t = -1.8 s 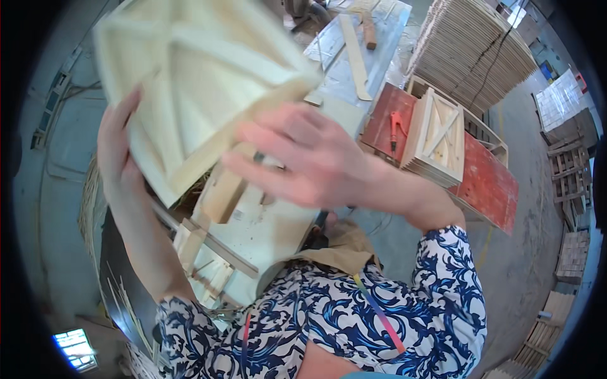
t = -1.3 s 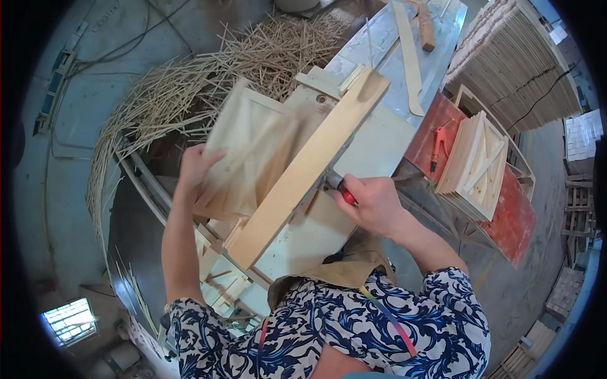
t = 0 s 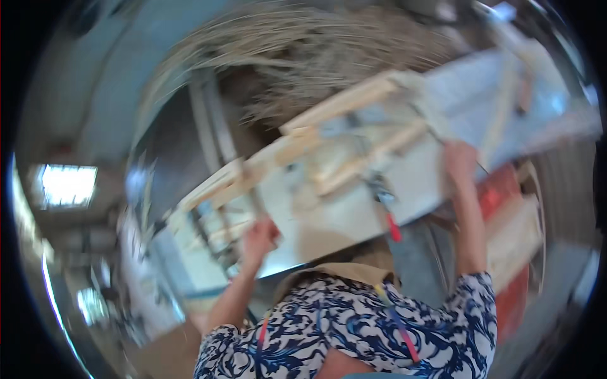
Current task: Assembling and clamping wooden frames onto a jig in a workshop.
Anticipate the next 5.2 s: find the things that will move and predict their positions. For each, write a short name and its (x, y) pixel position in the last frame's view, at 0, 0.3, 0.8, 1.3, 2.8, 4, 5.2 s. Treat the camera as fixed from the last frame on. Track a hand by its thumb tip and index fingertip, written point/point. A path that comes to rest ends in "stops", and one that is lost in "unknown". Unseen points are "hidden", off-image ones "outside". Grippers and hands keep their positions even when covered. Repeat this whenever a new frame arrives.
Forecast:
pale jig board: (308, 204) (290, 222) (287, 226) (294, 227) (341, 215) (354, 207) (407, 151)
metal sliding saw table: (493, 104) (433, 138) (436, 170) (461, 168) (525, 125) (495, 119) (535, 91)
left hand: (273, 222)/(278, 232) (249, 273)/(260, 277) (256, 273)/(264, 284) (250, 273)/(262, 284) (417, 206)/(409, 215) (405, 221)/(407, 233) (466, 184)/(455, 190)
right hand: (453, 144)/(460, 153) (439, 155)/(458, 160) (446, 153)/(464, 159) (442, 158)/(462, 163) (444, 163)/(452, 167) (552, 117)/(554, 125) (564, 107)/(567, 115)

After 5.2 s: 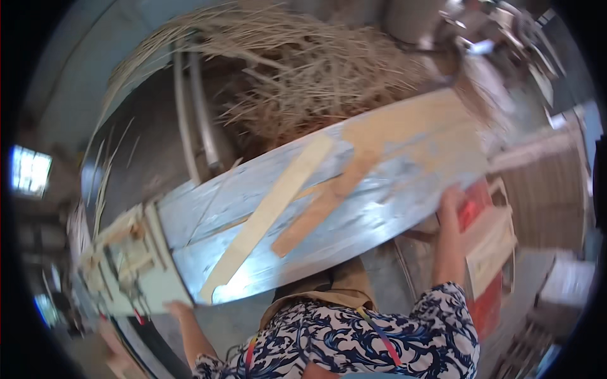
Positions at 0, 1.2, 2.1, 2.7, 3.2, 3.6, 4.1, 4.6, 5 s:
X-braced wooden panel: (93, 277) (93, 277) (93, 277) (93, 277) (128, 245) (63, 267) (118, 360) (129, 378) outside
red-handled toggle clamp with wooden bar: (125, 277) (159, 279) (129, 301) (158, 359) stops
red-handled toggle clamp with wooden bar: hidden (114, 288) (101, 302) (107, 328) stops
pale jig board: (123, 275) (173, 267) (174, 283) stops
metal sliding saw table: (313, 199) (264, 247) (95, 306) stops
left hand: (187, 298)/(176, 300) (119, 309)/(124, 316) (113, 326)/(117, 327) (100, 332)/(102, 320) (111, 343)/(113, 338) (115, 373)/(115, 371) outside outside outside
right hand: (459, 181)/(463, 192) (180, 301)/(187, 291) (171, 329)/(176, 322) (98, 312)/(91, 302) (107, 235)/(110, 226) (52, 279)/(51, 275) unknown

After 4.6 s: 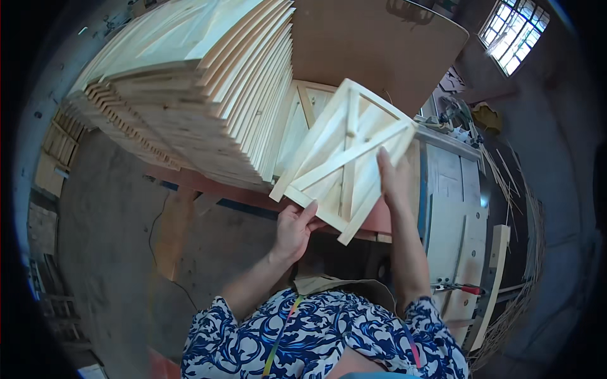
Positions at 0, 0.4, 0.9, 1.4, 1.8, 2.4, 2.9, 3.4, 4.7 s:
X-braced wooden panel: (448, 365) (448, 365) (448, 365) (448, 365) (444, 364) (513, 373) (510, 299) (457, 312) (475, 274)
X-braced wooden panel: (344, 159) (316, 131) (297, 180) stops
red-handled toggle clamp with wooden bar: (467, 288) (467, 288) (467, 288) (467, 288) (467, 288) (467, 288) (467, 288) (433, 319) hidden
left hand: (316, 204)/(323, 197) (302, 176)/(311, 194) (283, 153)/(291, 181) (516, 298)/(509, 294) (464, 357)/(470, 350) (531, 363)/(532, 353) (482, 326)/(480, 318) (441, 347)/(445, 344) (482, 352)/(499, 351)
right hand: (388, 149)/(389, 145) (348, 119)/(354, 119) (380, 224)/(387, 212) (396, 363)/(392, 356) outside outside (525, 319)/(535, 311) (478, 320)/(482, 315) outside

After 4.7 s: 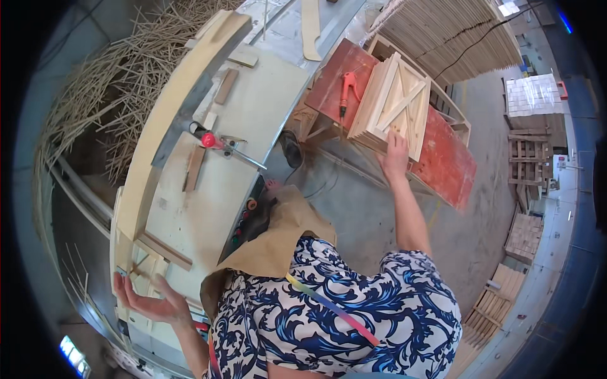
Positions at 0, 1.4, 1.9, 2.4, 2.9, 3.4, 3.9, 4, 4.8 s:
X-braced wooden panel: (402, 106) (123, 143) (170, 102) (183, 100) (181, 106) stops
red-handled toggle clamp with wooden bar: (201, 137) (183, 103) (174, 104) (196, 118) (206, 111) stops
metal sliding saw table: (299, 28) (299, 28) (299, 28) (299, 28) (195, 351) (194, 343) outside outside outside
left hand: (156, 276)/(128, 276) (114, 154)/(112, 151) (156, 105)/(152, 110) (156, 94)/(151, 97) (220, 265)/(241, 256) (209, 275)/(230, 275) (208, 282)/(225, 282) (207, 284)/(227, 282) (210, 285)/(233, 283)
right hand: (383, 147)/(396, 133) (202, 110)/(213, 104) (242, 136)/(256, 132) (267, 139)/(276, 131) (241, 35)/(250, 25) (236, 35)/(257, 27) (236, 35)/(263, 27) (236, 34)/(263, 27) (241, 40)/(258, 27)

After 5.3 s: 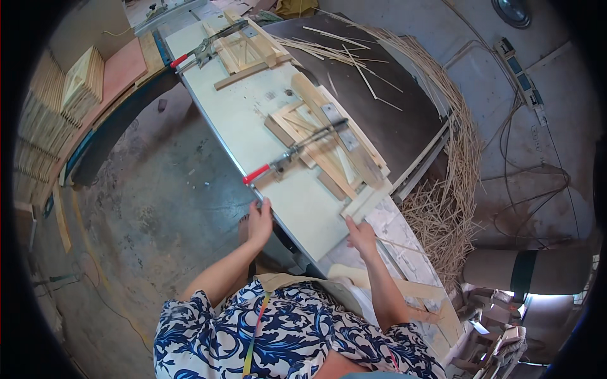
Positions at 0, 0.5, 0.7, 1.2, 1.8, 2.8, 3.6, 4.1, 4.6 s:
red-handled toggle clamp with wooden bar: (296, 152) (296, 152) (296, 152) (296, 152) (296, 152) (296, 152) (296, 152) (313, 167) (315, 172)
red-handled toggle clamp with wooden bar: (207, 45) (207, 45) (207, 45) (207, 45) (207, 45) (207, 45) (210, 47) (221, 52) (218, 46)
pale jig board: (256, 109) (257, 112) (260, 120) (259, 120) (254, 130) (242, 105) (254, 125) (262, 128) (251, 129)
metal sliding saw table: (398, 275) (405, 282) (406, 287) (402, 278) (403, 278) (391, 279) (385, 262) (365, 205) (158, 23)
left hand: (272, 199)/(265, 202) (275, 190)/(262, 200) (273, 187)/(261, 197) (274, 181)/(260, 192) (266, 184)/(247, 198) (264, 189)/(249, 204) (195, 67)/(183, 64) (203, 70)/(195, 76) (201, 62)/(193, 67)
right hand: (353, 217)/(355, 235) (376, 310)/(373, 311) (399, 340)/(392, 345) (420, 349)/(412, 351) (415, 353)/(418, 356) (419, 354)/(406, 355) (306, 202)/(311, 200) (292, 191)/(302, 197) (278, 188)/(292, 199)

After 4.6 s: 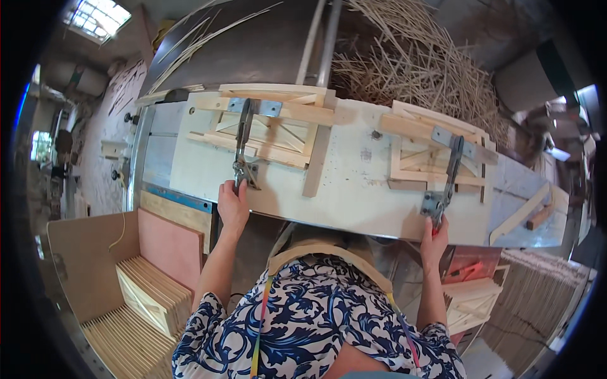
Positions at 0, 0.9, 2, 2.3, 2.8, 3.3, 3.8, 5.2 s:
X-braced wooden panel: (266, 125) (266, 125) (88, 224) (151, 317) (135, 305) (132, 307) (110, 283) (110, 283)
X-braced wooden panel: (438, 152) (438, 152) (438, 152) (438, 152) (438, 152) (438, 152) (438, 152) outside
red-handled toggle clamp with wooden bar: (446, 185) (416, 203) stops
red-handled toggle clamp with wooden bar: (242, 147) (224, 184) stops
left hand: (247, 179)/(241, 188) (233, 204)/(231, 177) (111, 286)/(99, 287) (182, 321)/(167, 308) (161, 311)/(161, 304) (165, 306)/(175, 303) (164, 265)/(167, 263) outside
right hand: (434, 222)/(442, 217) (472, 141)/(484, 119) (94, 154)/(87, 148) (130, 264)/(117, 261) (128, 257)/(127, 246) (131, 257)/(130, 247) (211, 255)/(215, 252) unknown

